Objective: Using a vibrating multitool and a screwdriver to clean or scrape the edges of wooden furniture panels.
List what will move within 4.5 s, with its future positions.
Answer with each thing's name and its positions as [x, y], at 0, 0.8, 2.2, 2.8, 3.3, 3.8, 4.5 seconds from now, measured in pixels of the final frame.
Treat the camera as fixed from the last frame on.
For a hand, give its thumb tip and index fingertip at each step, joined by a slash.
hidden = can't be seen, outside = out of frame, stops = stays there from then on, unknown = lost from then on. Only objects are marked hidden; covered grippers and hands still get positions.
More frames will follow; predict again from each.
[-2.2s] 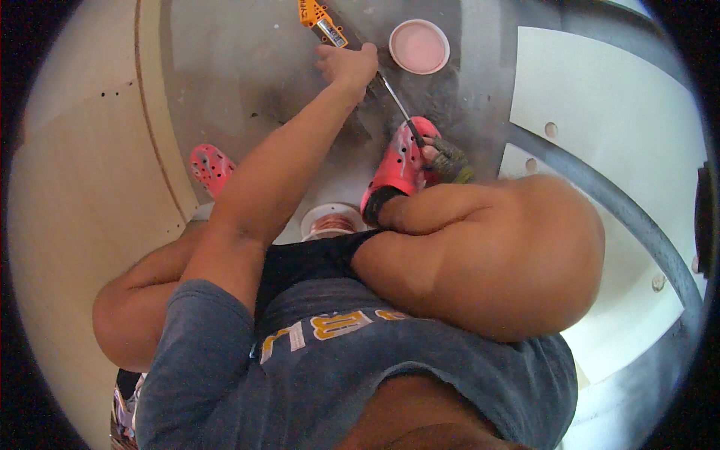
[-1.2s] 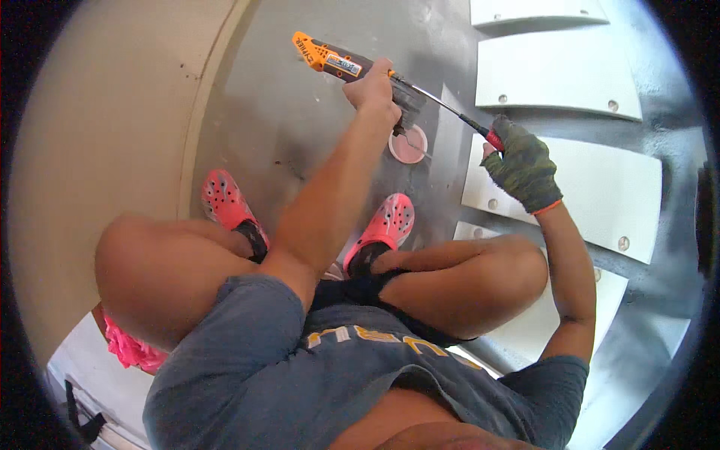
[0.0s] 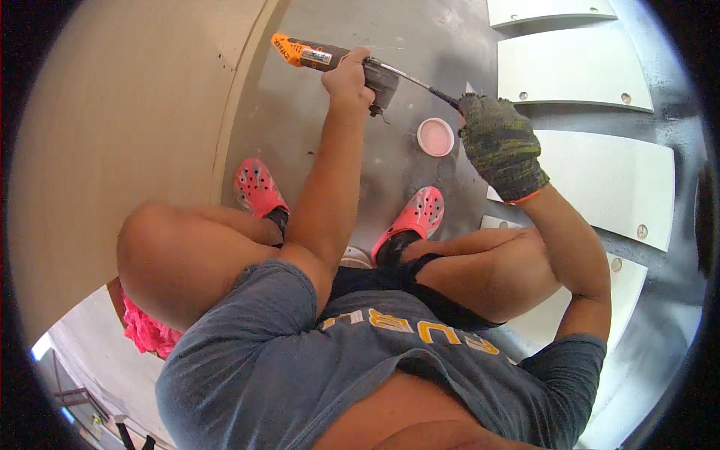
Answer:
orange and black oscillating multitool: [335, 61] [345, 61] [340, 56] [335, 54] [347, 54] [350, 49] [343, 48]
right hand: [464, 122]/[469, 109] [466, 131]/[459, 114] [462, 120]/[468, 110] [466, 109]/[473, 102] [463, 135]/[469, 138] [459, 130]/[472, 124] [462, 123]/[475, 118]

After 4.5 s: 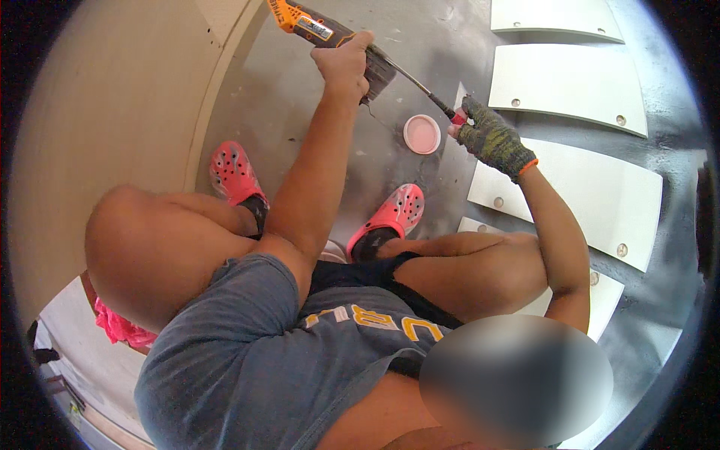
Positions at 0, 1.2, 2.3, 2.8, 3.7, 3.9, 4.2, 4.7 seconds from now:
orange and black oscillating multitool: [335, 35] [343, 30] [348, 28] [349, 29] [405, 51] stops
screwdriver with red and black handle: [432, 97] [467, 86] [474, 85] [475, 89] [502, 61] [509, 62] [502, 61] [487, 60]
left hand: [369, 35]/[340, 41] [399, 26]/[343, 27] [410, 30]/[350, 25] [412, 31]/[353, 26] [466, 65]/[417, 49] [468, 64]/[421, 47] [454, 61]/[409, 54] [454, 62]/[408, 54]
right hand: [451, 123]/[464, 119] [484, 111]/[492, 97] [491, 110]/[498, 88] [498, 114]/[503, 88] [469, 83]/[470, 75] [469, 80]/[466, 75] [466, 83]/[469, 84] [469, 81]/[476, 80]

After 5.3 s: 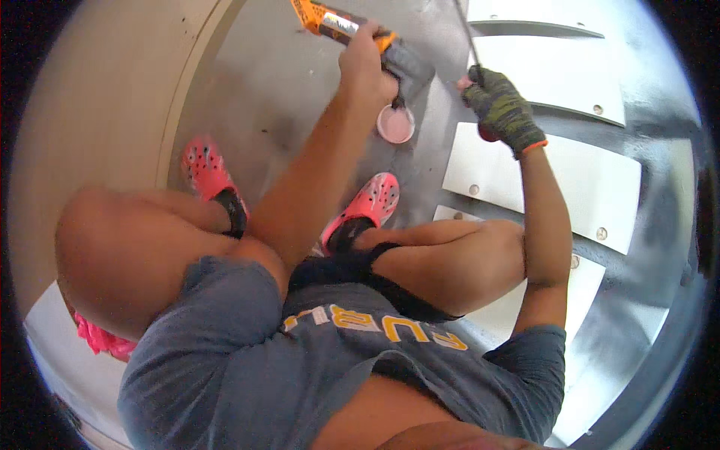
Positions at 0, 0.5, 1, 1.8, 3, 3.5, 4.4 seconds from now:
orange and black oscillating multitool: [358, 32] [312, 64] [317, 43] [334, 27] [337, 12] [323, 16] outside
screwdriver with red and black handle: [477, 64] [340, 130] [435, 63] [430, 97] [421, 110] [418, 105] [424, 90]
left hand: [363, 21]/[372, 27] outside outside [342, 12]/[351, 15] [375, 9]/[361, 13] [364, 10]/[347, 16] outside
right hand: [451, 83]/[456, 81] [329, 142]/[332, 136] [436, 89]/[428, 67] [458, 131]/[444, 102] [439, 141]/[426, 122] [440, 129]/[436, 136] [430, 123]/[438, 115]

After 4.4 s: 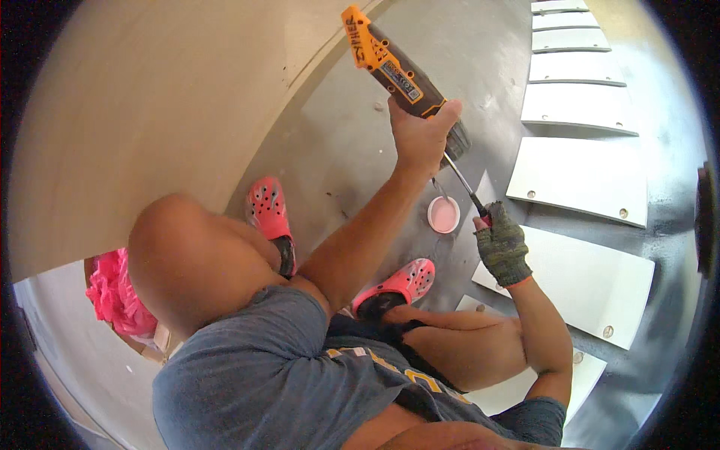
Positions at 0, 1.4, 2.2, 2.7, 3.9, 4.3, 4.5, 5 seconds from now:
orange and black oscillating multitool: [413, 88] [396, 70] [404, 106] [403, 97] [410, 106] [399, 102] [405, 108] [402, 101]
screwdriver with red and black handle: [472, 196] [466, 199] [467, 206] [450, 214] [461, 202] [456, 192] [462, 197] [456, 195]
left hand: [458, 104]/[434, 94] [429, 91]/[433, 83] [419, 99]/[421, 104] [412, 99]/[424, 91] [428, 99]/[423, 102] [421, 98]/[418, 102] [427, 104]/[422, 107] [427, 100]/[418, 102]
right hand: [472, 227]/[479, 220] [469, 231]/[477, 210] [488, 234]/[490, 209] [459, 252]/[446, 232] [482, 241]/[481, 225] [471, 229]/[475, 216] [476, 232]/[484, 221] [464, 228]/[467, 209]

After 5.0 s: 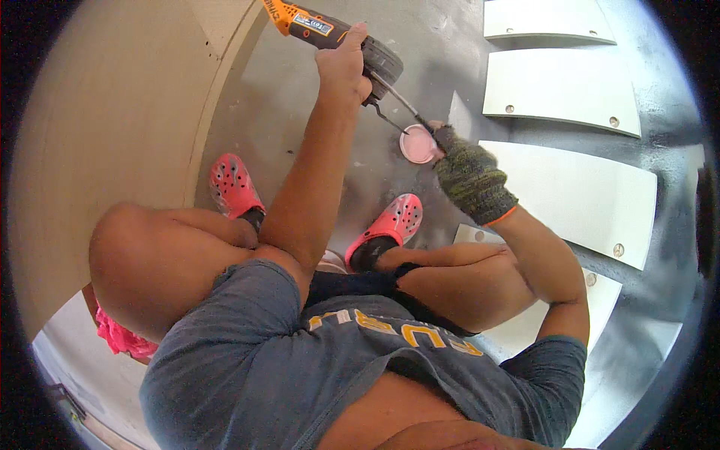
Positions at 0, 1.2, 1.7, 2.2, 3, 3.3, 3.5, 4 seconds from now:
screwdriver with red and black handle: [419, 117] [412, 116] [422, 114] [429, 115] [430, 118] [426, 113] [435, 110] [426, 117]
right hand: [435, 151]/[435, 129] [437, 149]/[432, 156] [460, 143]/[452, 142] [455, 150]/[457, 140] [469, 144]/[460, 158] [456, 144]/[459, 133] [469, 137]/[473, 129] [453, 144]/[449, 154]

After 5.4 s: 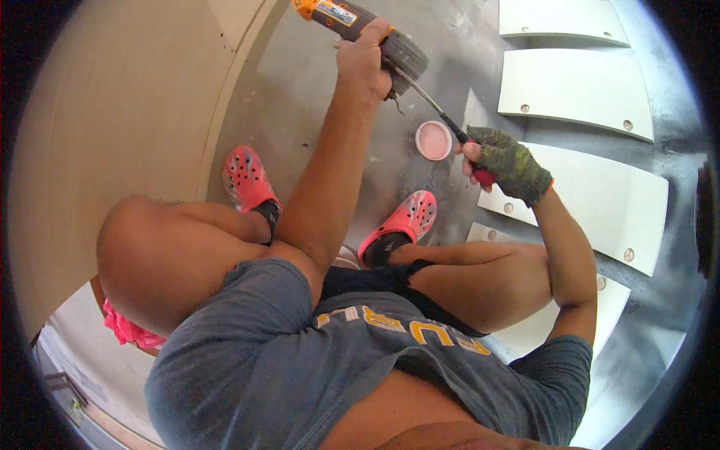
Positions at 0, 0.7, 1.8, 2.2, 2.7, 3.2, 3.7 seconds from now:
left hand: [382, 21]/[375, 22] [370, 20]/[365, 20] stops
right hand: [467, 151]/[458, 161] [464, 138]/[469, 132] [467, 139]/[476, 144] [467, 137]/[479, 124] [468, 140]/[477, 126] [460, 141]/[476, 138] [464, 140]/[477, 126]

